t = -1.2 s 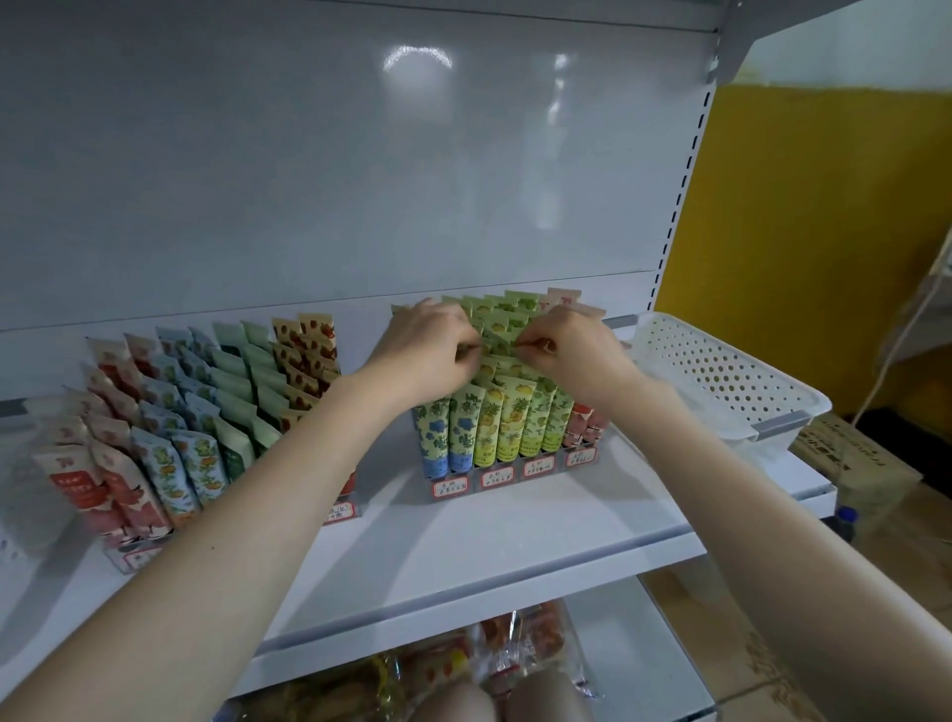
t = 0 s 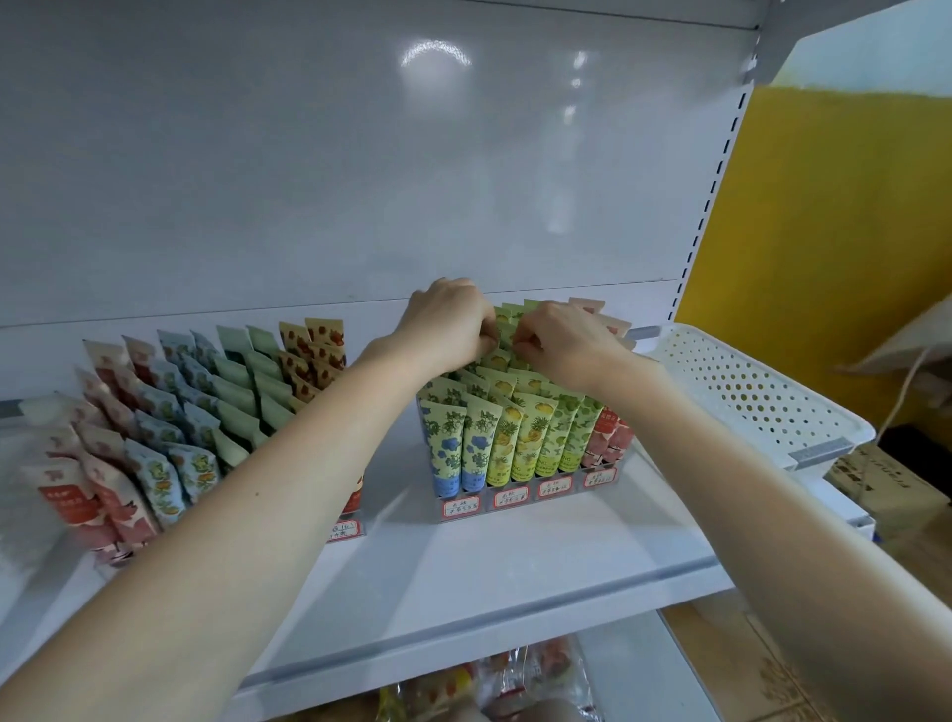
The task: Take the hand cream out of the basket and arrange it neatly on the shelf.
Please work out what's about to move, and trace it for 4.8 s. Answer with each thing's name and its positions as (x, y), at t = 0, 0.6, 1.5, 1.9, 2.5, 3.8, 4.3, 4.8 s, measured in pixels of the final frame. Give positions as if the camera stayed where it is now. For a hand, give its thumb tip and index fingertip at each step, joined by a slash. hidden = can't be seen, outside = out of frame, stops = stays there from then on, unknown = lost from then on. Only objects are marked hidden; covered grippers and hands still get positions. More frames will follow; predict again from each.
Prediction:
left hand: (494, 332)/(490, 335) (468, 296)/(465, 299) (467, 298)/(480, 299) (485, 280)/(489, 267) (523, 298)/(527, 304) (563, 359)/(555, 351) (582, 370)/(572, 358) (573, 385)/(569, 377)
right hand: (524, 335)/(522, 351) (531, 307)/(525, 311) (513, 303)/(503, 309) (587, 288)/(576, 289) (562, 294)/(551, 305) (576, 356)/(574, 357) (591, 357)/(583, 361) (583, 377)/(575, 381)

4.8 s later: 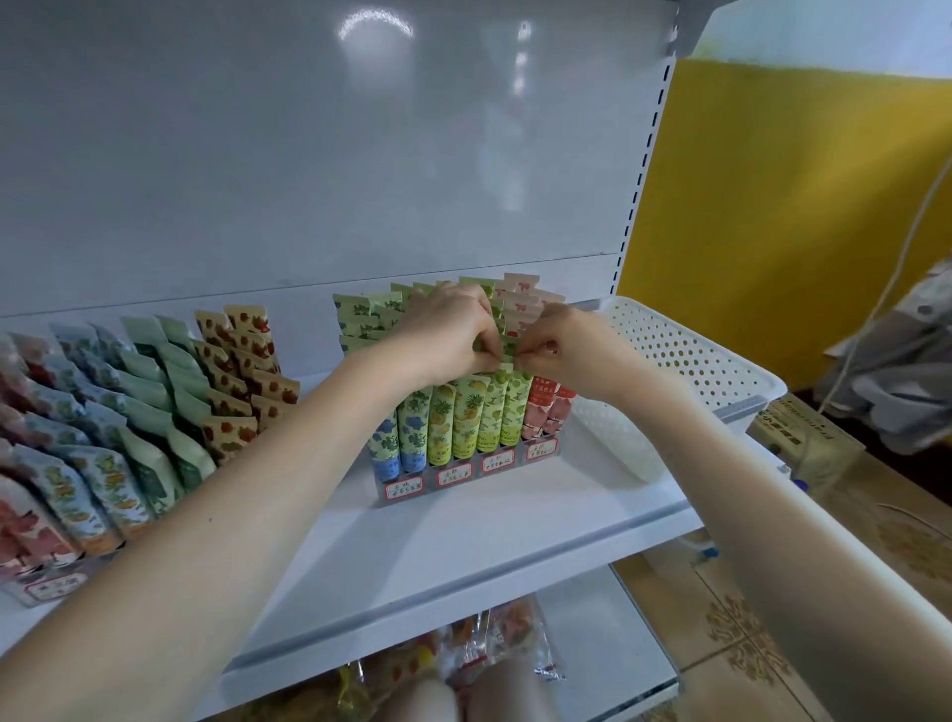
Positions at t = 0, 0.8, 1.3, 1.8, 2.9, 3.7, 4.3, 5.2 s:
left hand: (506, 360)/(503, 352) (567, 347)/(566, 343) (554, 341)/(550, 345) (548, 334)/(556, 340) (525, 302)/(529, 301) (503, 280)/(513, 283) (489, 271)/(496, 272) (496, 268)/(500, 275)
right hand: (516, 352)/(510, 356) (578, 345)/(571, 343) (575, 344)/(563, 346) (577, 345)/(569, 341) (566, 306)/(557, 307) (557, 288)/(545, 290) (539, 284)/(528, 288) (540, 268)/(524, 276)

